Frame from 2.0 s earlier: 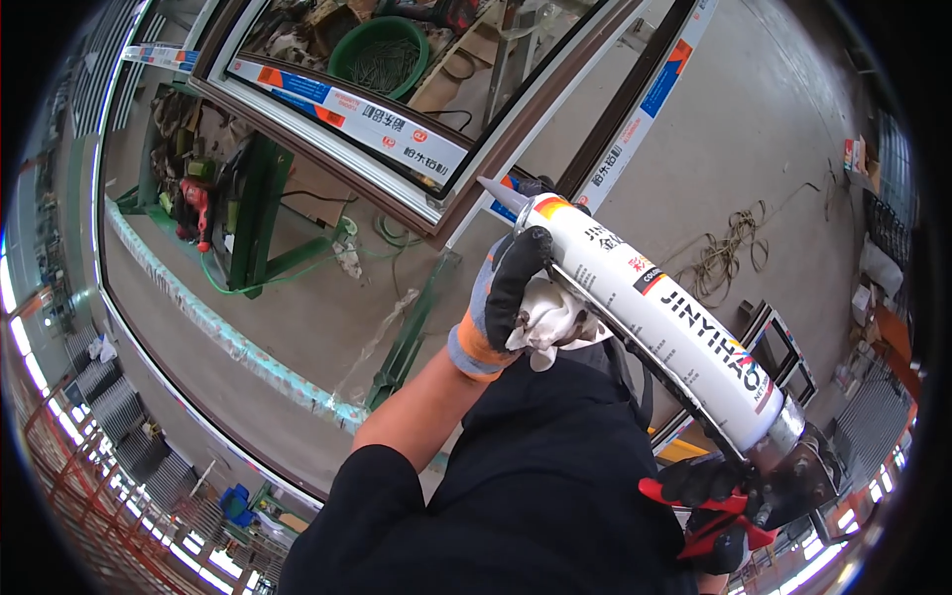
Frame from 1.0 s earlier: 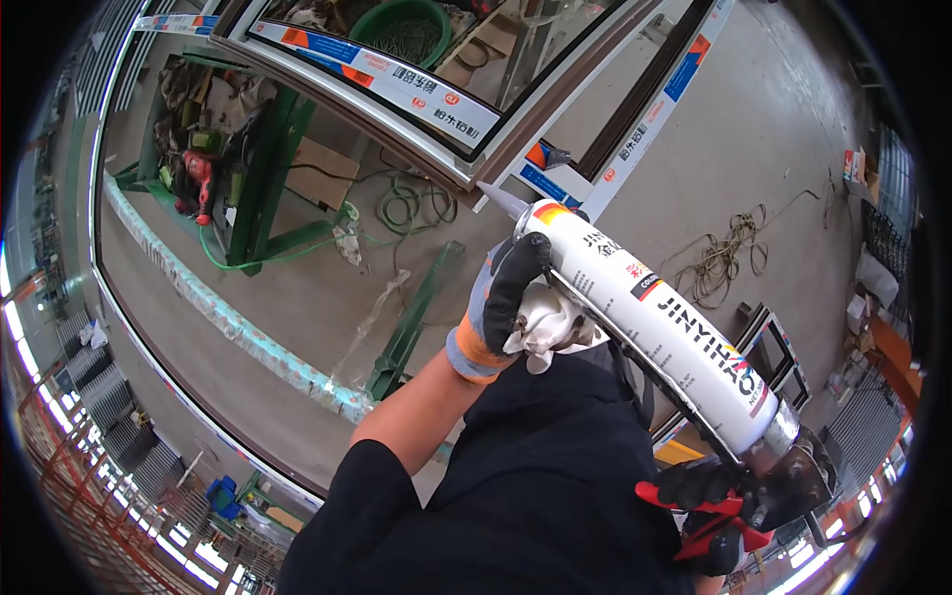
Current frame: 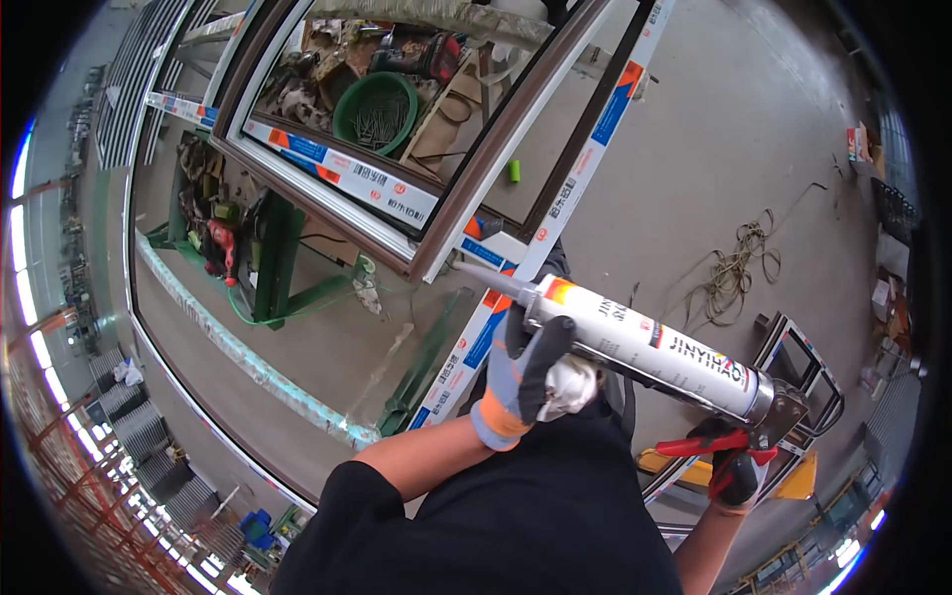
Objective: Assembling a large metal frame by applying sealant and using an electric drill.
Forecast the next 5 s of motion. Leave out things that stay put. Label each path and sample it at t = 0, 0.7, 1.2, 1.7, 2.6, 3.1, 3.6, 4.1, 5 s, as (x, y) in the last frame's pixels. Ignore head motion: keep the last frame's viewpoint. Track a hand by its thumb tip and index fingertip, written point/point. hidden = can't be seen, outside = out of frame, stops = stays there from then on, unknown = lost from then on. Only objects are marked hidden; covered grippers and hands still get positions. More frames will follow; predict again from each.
caulking gun with white sealant tube: (654, 354) (715, 278) (765, 246) (789, 262) (797, 252) (799, 234) (792, 256) (750, 240) (328, 327)
white rag: (568, 387) (700, 272) (768, 257) (776, 185) (796, 204) (748, 220) (731, 251) (490, 425) (393, 437)
left hand: (564, 325)/(563, 298) (697, 220)/(668, 196) (750, 199)/(720, 178) (752, 160)/(751, 138) (785, 137)/(788, 177) (727, 149)/(718, 134) (681, 216)/(678, 177) (414, 448)/(394, 446) (389, 401)/(380, 396)
right hand: (742, 462)/(749, 404) (808, 361)/(778, 343) (848, 317)/(820, 292) (864, 300)/(843, 272) (846, 293)/(861, 273) (869, 299)/(850, 267) (870, 288)/(858, 262) (861, 303)/(844, 260) (344, 352)/(344, 328)

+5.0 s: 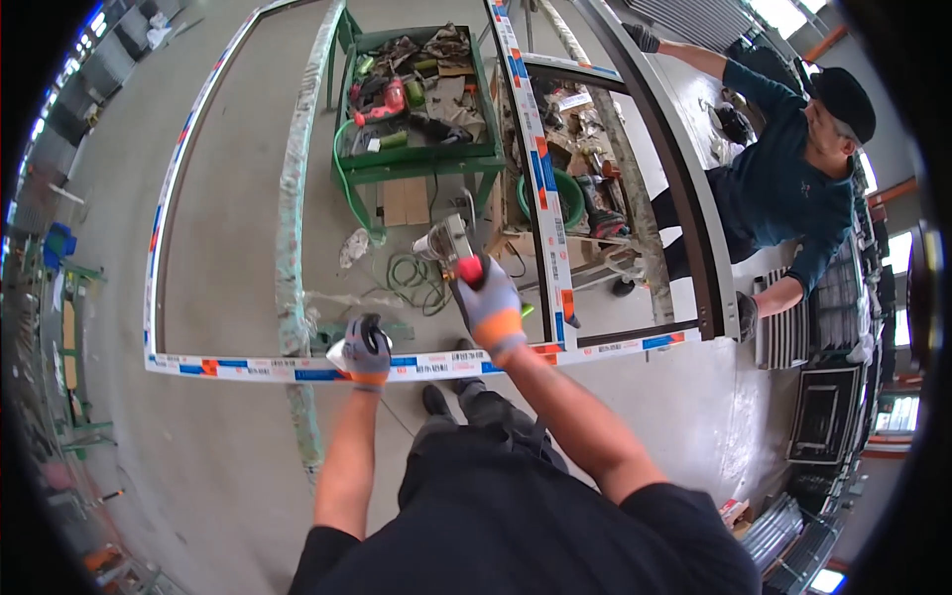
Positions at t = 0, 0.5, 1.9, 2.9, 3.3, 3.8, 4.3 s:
caulking gun with white sealant tube: (451, 250) (470, 219) (481, 197) stops
white rag: (341, 354) (340, 371) (328, 333) (700, 182) (690, 239) (595, 166) (589, 156)
small metal window sash: (677, 164) (677, 164) (677, 164) (677, 164) (677, 164) (635, 195) (621, 199)
left hand: (376, 330)/(374, 320) (378, 350)/(377, 337) (362, 321)/(358, 307) (713, 134)/(716, 137) (699, 222)/(696, 211) (670, 330)/(660, 311) (660, 336)/(649, 333)
right hand: (460, 275)/(471, 266) (471, 199)/(475, 201) (679, 380)/(700, 361) (749, 367)/(756, 356) (693, 260)/(684, 238) (602, 166)/(608, 161) (629, 158)/(635, 155)

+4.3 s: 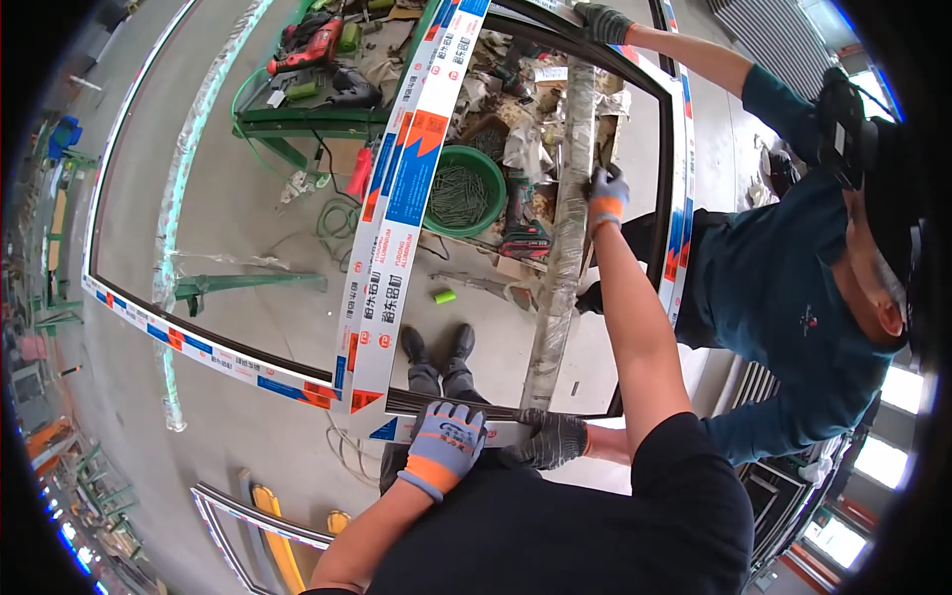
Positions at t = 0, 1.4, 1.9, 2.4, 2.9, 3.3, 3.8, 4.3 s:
orange mallet with wooden handle: (607, 152) (622, 187) (494, 527) (518, 534) (583, 523) (593, 509) (589, 497) (623, 485)
small metal window sash: (528, 223) (537, 234) (549, 236) (540, 245) (535, 233) (537, 233) (533, 228) (535, 224)
left hand: (482, 433)/(473, 421) (474, 416)/(469, 396) (467, 384)/(454, 360) (459, 373)/(440, 364) (456, 372)/(431, 362) (461, 381)/(439, 370) (471, 383)/(444, 373) (478, 383)/(449, 374)
right hand: (595, 166)/(609, 165) (607, 276)/(606, 283) (495, 548)/(508, 532) (523, 551)/(532, 541) (561, 535)/(577, 520) (560, 525)/(589, 503) (563, 517)/(591, 493) (590, 506)/(594, 507)

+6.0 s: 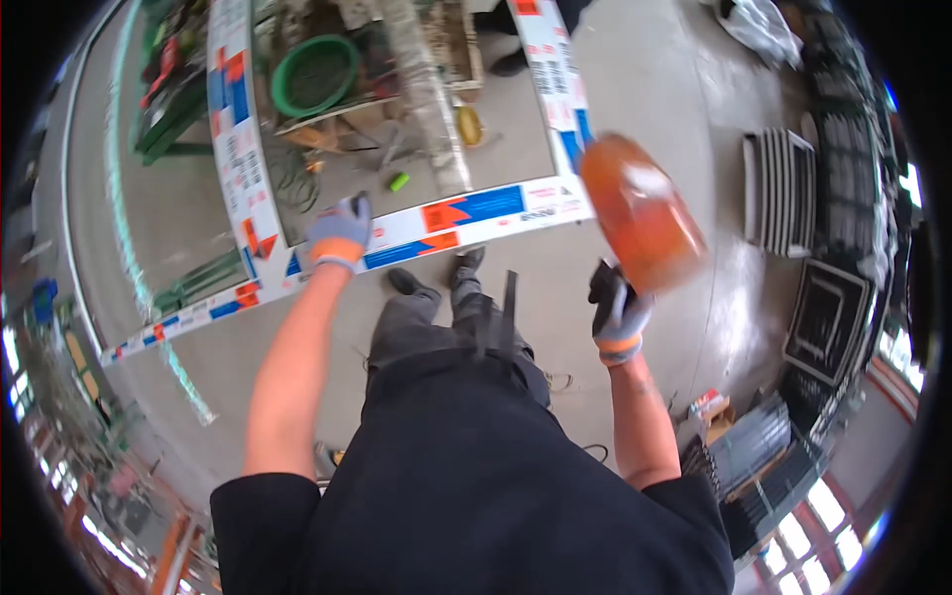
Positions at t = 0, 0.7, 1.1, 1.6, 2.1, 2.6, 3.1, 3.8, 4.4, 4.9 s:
orange mallet with wooden handle: (640, 217) (390, 99) hidden outside outside (493, 36) (453, 1) (459, 25) stops
green cordless drill: (394, 55) (394, 55) (394, 55) (394, 55) (394, 55) (394, 55) (394, 55) (364, 47) (441, 53) (533, 228)
small metal window sash: (402, 67) (406, 47) (426, 55) (436, 46) (405, 74) stops
left hand: (369, 207)/(355, 209) (327, 129)/(317, 113) (316, 133)/(312, 113) (315, 133)/(315, 117) (304, 143)/(301, 117) (301, 136)/(297, 118) (300, 136)/(300, 122) (308, 130)/(307, 117) (305, 133)/(304, 116) (325, 127)/(325, 123)
right hand: (608, 269)/(600, 270) (390, 143)/(414, 144) outside (310, 8)/outside (537, 32)/(542, 42) (496, 67)/(503, 77) (425, 2)/outside (403, 47)/(407, 49) (445, 101)/(441, 78) (518, 233)/(529, 211)

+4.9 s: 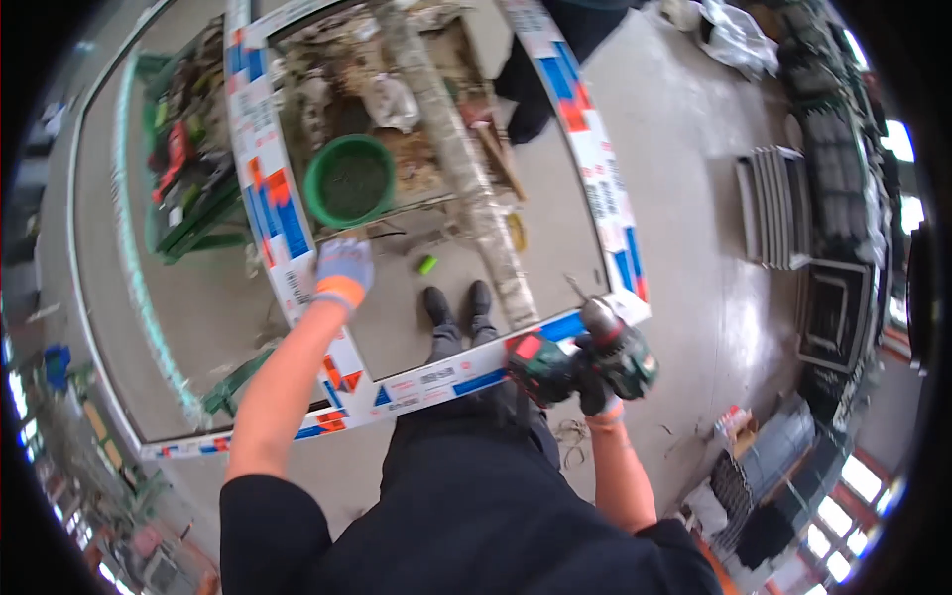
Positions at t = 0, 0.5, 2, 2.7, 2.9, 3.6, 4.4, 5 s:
green cordless drill: (595, 361) (577, 405) (636, 390) (644, 421) (631, 426) (579, 340) (486, 241) (487, 249)
small metal screw: hidden hidden hidden (528, 465) (514, 469) (520, 386) (501, 331) hidden
left hand: (367, 256)/(364, 250) (372, 185)/(371, 185) (490, 409)/(477, 398) (515, 477)/(517, 464) (500, 479)/(505, 466) (510, 403)/(501, 388) (495, 335)/(478, 332) (488, 349)/(473, 339)
right hand: (579, 361)/(583, 336) (561, 402)/(572, 386) (634, 414)/(625, 402) (647, 448)/(635, 434) (633, 451)/(619, 436) (593, 361)/(571, 362) (508, 250)/(503, 247) (511, 258)/(496, 258)

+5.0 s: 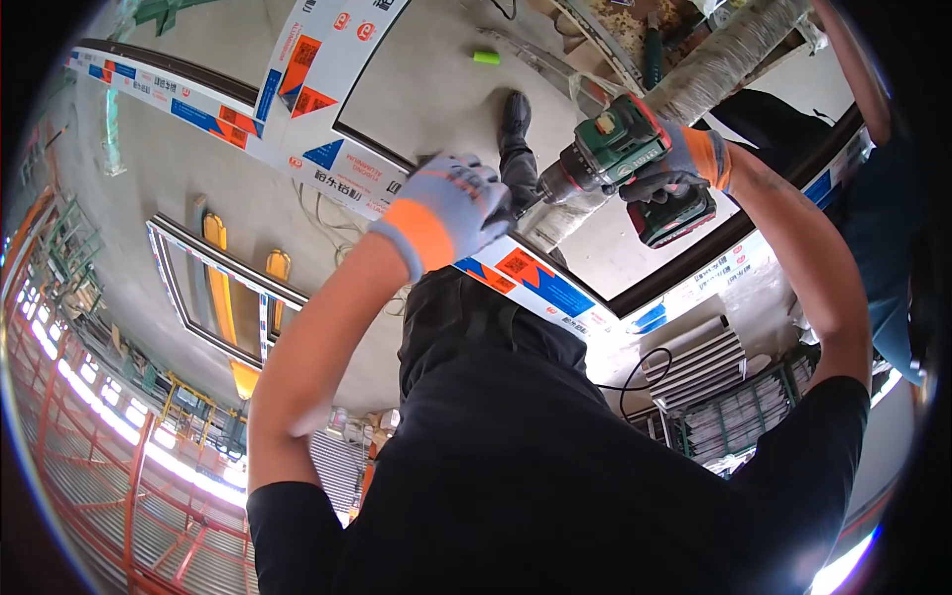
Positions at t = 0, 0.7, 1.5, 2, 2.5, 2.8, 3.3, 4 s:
green cordless drill: (619, 155) (627, 170) (627, 171) (626, 172) (616, 175) (619, 174) (611, 179) (596, 183)
left hand: (484, 218)/(480, 188) (467, 198)/(444, 184) (466, 199)/(445, 188) (466, 191)/(444, 186) (463, 215)/(449, 193) (450, 223)/(451, 191) (456, 219)/(447, 201) (460, 220)/(448, 200)
right hand: (627, 196)/(611, 170) (638, 210)/(611, 176) (635, 210)/(606, 168) (631, 205)/(605, 172) (623, 211)/(590, 175) (626, 207)/(599, 180) (622, 213)/(595, 188) (603, 217)/(576, 190)

